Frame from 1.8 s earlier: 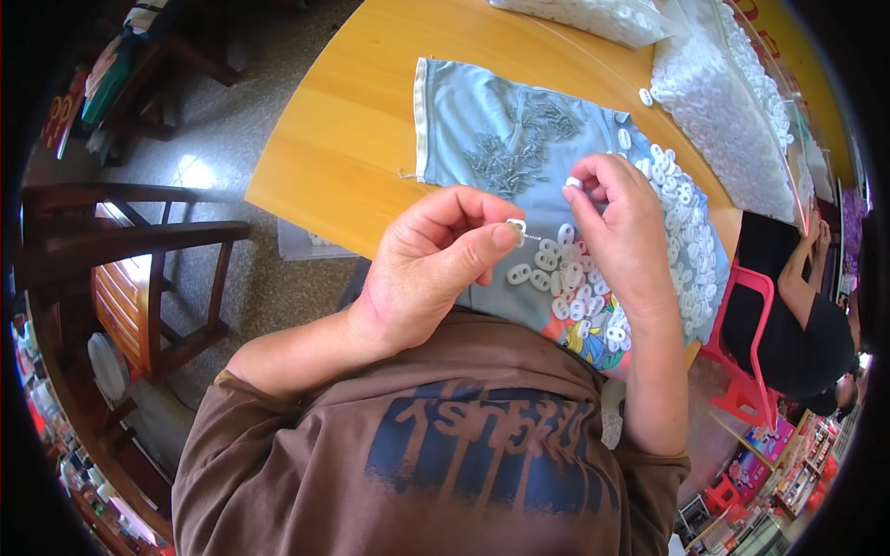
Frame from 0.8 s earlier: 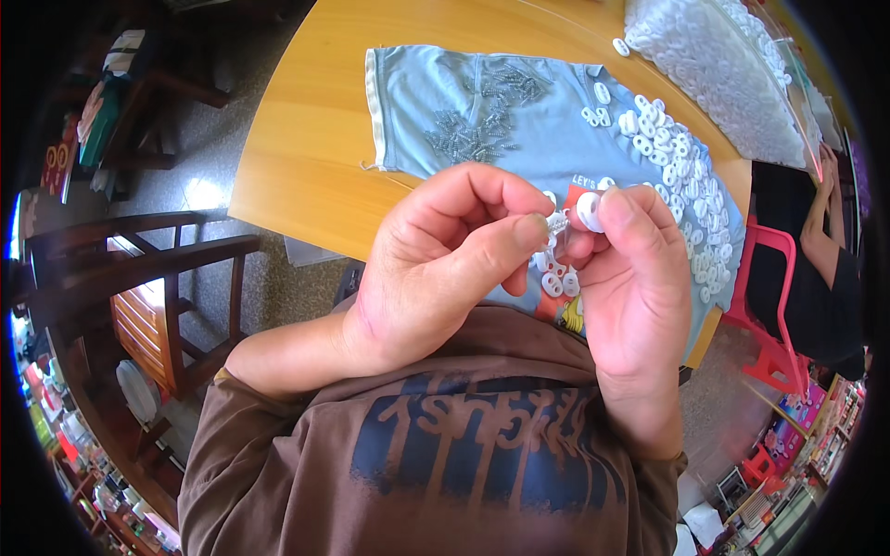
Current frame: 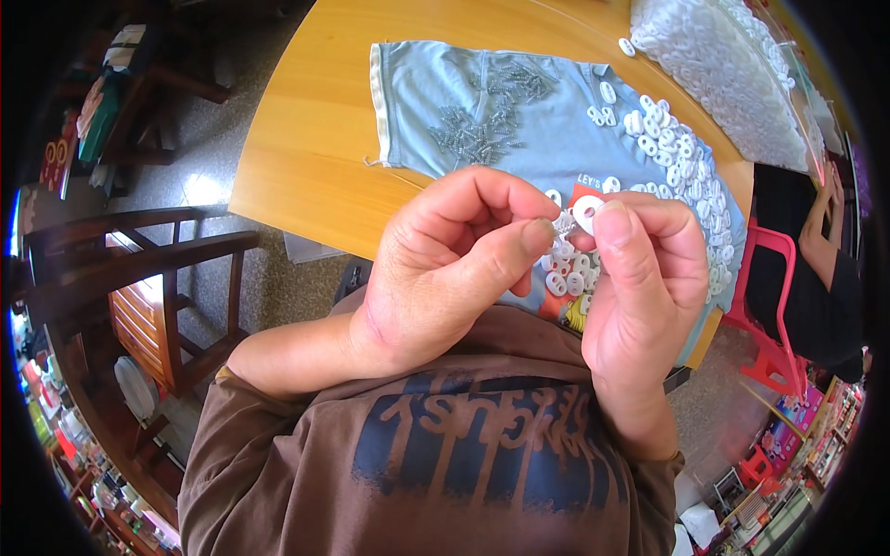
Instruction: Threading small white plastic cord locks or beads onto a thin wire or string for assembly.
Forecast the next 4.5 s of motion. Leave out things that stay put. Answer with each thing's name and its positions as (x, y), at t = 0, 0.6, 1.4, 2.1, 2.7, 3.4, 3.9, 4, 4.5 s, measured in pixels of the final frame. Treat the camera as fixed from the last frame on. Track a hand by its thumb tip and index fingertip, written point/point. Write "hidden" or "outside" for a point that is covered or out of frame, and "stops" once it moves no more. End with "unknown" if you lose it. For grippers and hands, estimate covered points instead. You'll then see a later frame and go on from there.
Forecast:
white cord lock plunger with spring: (562, 225) (562, 223) (555, 229) (551, 228) (561, 240) (560, 247) hidden hidden hidden
white oval cord lock housing: (590, 214) (584, 214) (575, 213) (572, 219) (587, 251) (585, 259) (579, 260) (577, 261) (572, 256)
left hand: (536, 236)/(544, 215) (541, 235)/(549, 214) (535, 229)/(544, 209) (532, 236)/(540, 220) (535, 242)/(544, 226) (539, 258)/(547, 238) (538, 264)/(544, 244) stops
right hand: (618, 219)/(615, 224) (614, 222)/(614, 223) (613, 206)/(598, 198) (580, 254)/(580, 196) (606, 246)/(589, 210) (598, 253)/(582, 219) (587, 255)/(574, 223) (583, 257)/(572, 225) (579, 254)/(584, 235)

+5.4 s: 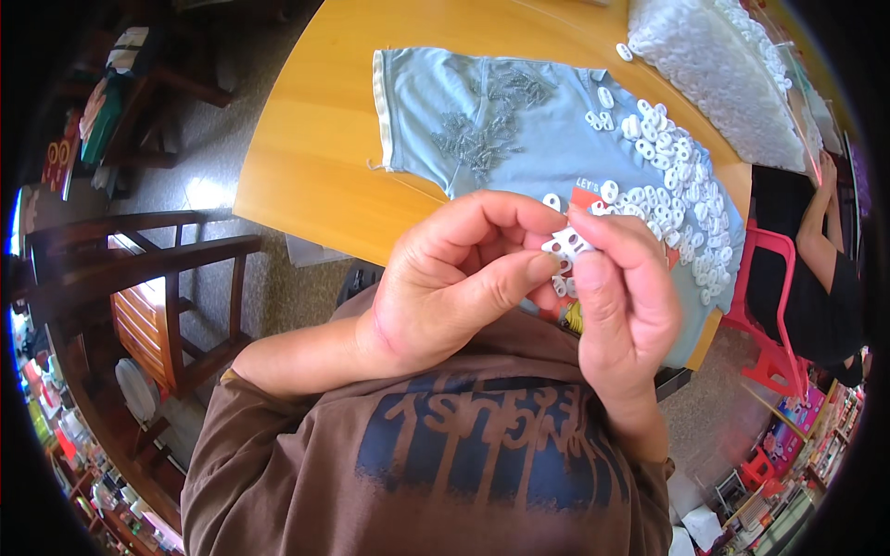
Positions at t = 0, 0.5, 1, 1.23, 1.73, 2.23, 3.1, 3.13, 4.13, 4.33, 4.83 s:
white cord lock plunger with spring: (553, 247) (559, 262) (559, 268) (562, 270) (571, 297) hidden hidden hidden hidden hidden hidden
white oval cord lock housing: (573, 246) (575, 251) (575, 261) (576, 263) (583, 285) (576, 290) hidden hidden (419, 270) stops
left hand: (539, 270)/(557, 227) (530, 268)/(548, 227) (534, 283)/(560, 236) (537, 286)/(555, 238) (546, 321)/(556, 272) (544, 309)/(556, 275) (412, 259)/(415, 248) (418, 257)/(421, 245) (399, 280)/(417, 266) (392, 265)/(413, 270) (396, 281)/(403, 275)
right hand: (576, 259)/(578, 220) (555, 289)/(582, 207) (564, 288)/(579, 216) (564, 288)/(573, 221) (574, 324)/(579, 236) (573, 302)/(572, 245) (456, 265)/(434, 229) (466, 256)/(448, 224) (445, 262)/(420, 242) (453, 260)/(421, 243) (442, 275)/(416, 258)

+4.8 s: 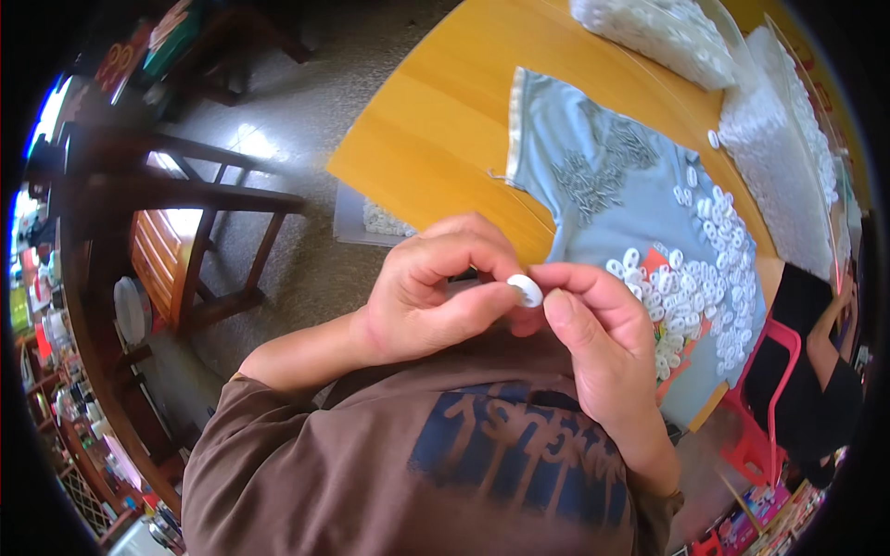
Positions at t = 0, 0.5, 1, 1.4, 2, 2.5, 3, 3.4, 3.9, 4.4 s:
white cord lock plunger: hidden hidden hidden hidden hidden hidden hidden (637, 237) (642, 224) (641, 205)
left hand: (504, 290)/(513, 287) (338, 211)/(333, 197) (442, 180)/(452, 162) (654, 268)/(667, 263) (651, 280)/(674, 275) (641, 284)/(658, 273) (644, 294)/(662, 275) (607, 240)/(631, 225) (615, 227)/(633, 207) (616, 210)/(638, 193)
right hand: (561, 298)/(533, 275) outside outside (702, 537)/(685, 527) (746, 421)/(750, 382) (745, 363)/(735, 324) (707, 227)/(706, 210) (659, 182)/(661, 169) (656, 183)/(664, 175) (657, 191)/(667, 179)

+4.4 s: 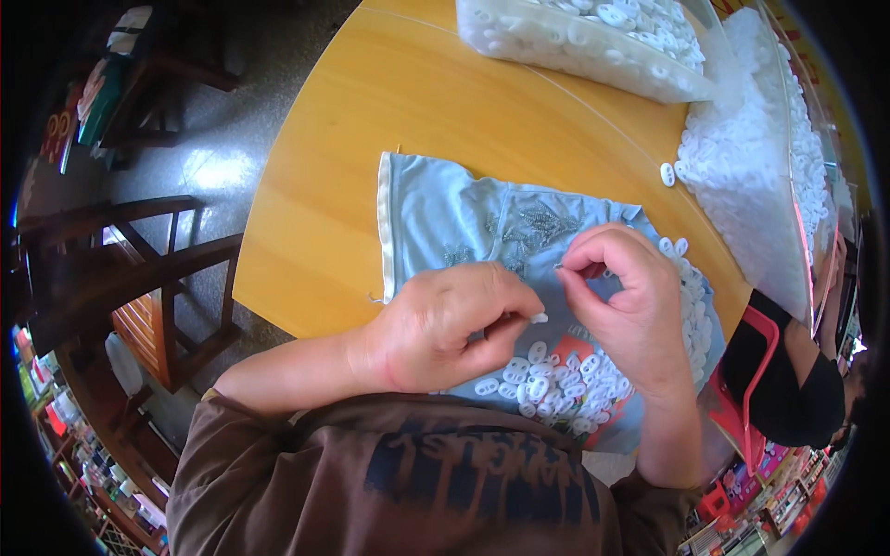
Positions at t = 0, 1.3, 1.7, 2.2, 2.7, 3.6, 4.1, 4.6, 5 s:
white cord lock plunger: (538, 318) hidden (559, 284) (571, 291) (559, 292) (560, 293) (561, 297) (561, 309) (559, 293)
small metal spring: (559, 267) hidden (582, 297) (582, 298) (577, 295) hidden hidden hidden hidden
left hand: (510, 322)/(532, 310) (517, 302)/(531, 294) (536, 303)/(564, 265) (551, 305)/(553, 285) (539, 303)/(537, 286) (543, 308)/(545, 283) (541, 311)/(547, 286) (535, 324)/(548, 303) (544, 312)/(545, 292)
right hand: (574, 273)/(584, 267) (552, 317)/(553, 289) (597, 305)/(585, 289) (599, 301)/(585, 288) (594, 302)/(581, 290) (580, 303)/(575, 298) (574, 313)/(573, 308) (570, 318)/(575, 313) (567, 309)/(570, 301)

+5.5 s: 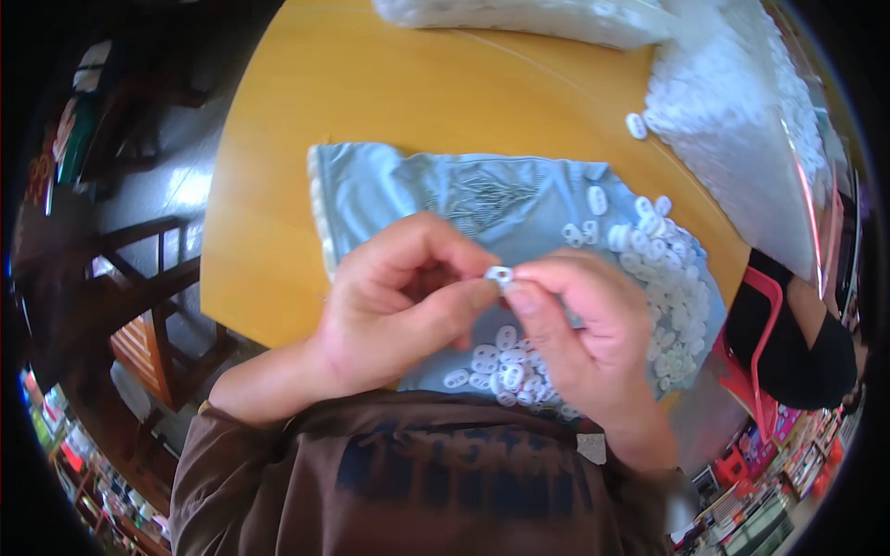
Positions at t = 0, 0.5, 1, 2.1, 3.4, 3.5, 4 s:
white cord lock plunger: (499, 277) (500, 272) (496, 266) (489, 270) (494, 286) (493, 285) (502, 301)
small metal spring: hidden (522, 280) (517, 274) (513, 280) (515, 297) (515, 296) (518, 313)
white oval cord lock housing: (636, 125) (636, 125) (635, 123) (625, 207) (540, 313) (542, 315) (535, 325)
left hand: (485, 299)/(482, 277) (486, 286)/(482, 265) (482, 281)/(477, 259) (470, 282)/(484, 245) (482, 304)/(493, 272) (479, 299)/(489, 267) (484, 312)/(496, 287)
right hand: (517, 285)/(526, 273) (577, 275)/(577, 255) (643, 149)/(644, 125) (636, 217)/(630, 192) (554, 317)/(537, 270) (558, 318)/(537, 273) (556, 326)/(533, 282)

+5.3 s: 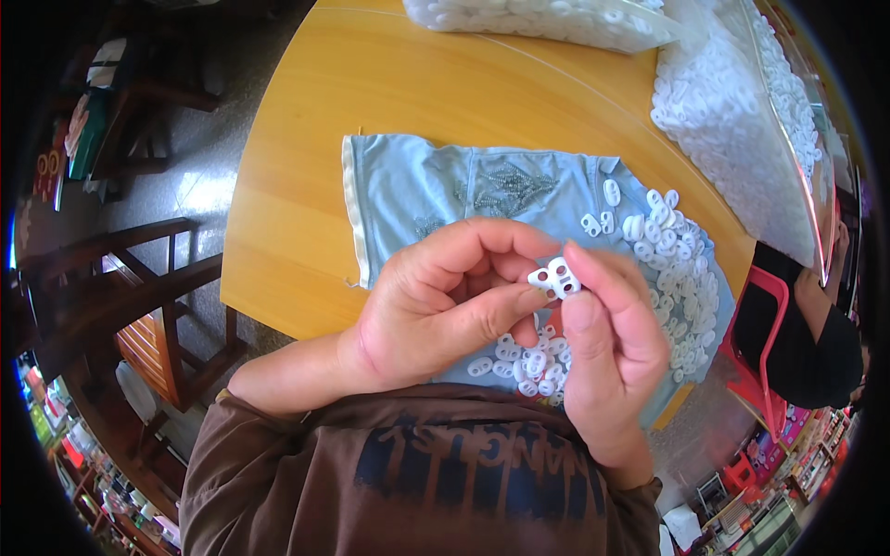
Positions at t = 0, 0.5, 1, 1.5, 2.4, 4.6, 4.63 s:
white cord lock plunger: (542, 279) (551, 299) (557, 313) (556, 324) hidden hidden hidden
white oval cord lock housing: (563, 277) (565, 286) (569, 306) (567, 319) (567, 322) (533, 479) (533, 479)
left hand: (531, 300)/(552, 253) (534, 311)/(564, 248) (532, 334)/(566, 273) (535, 340)/(566, 292) (522, 345)/(552, 292) (503, 481)/(513, 477) (502, 479)/(512, 475)
right hand: (568, 305)/(574, 255) (551, 317)/(573, 247) (571, 339)/(572, 265) (566, 338)/(566, 273) (560, 350)/(580, 293) (545, 496)/(539, 452) (547, 495)/(538, 451)

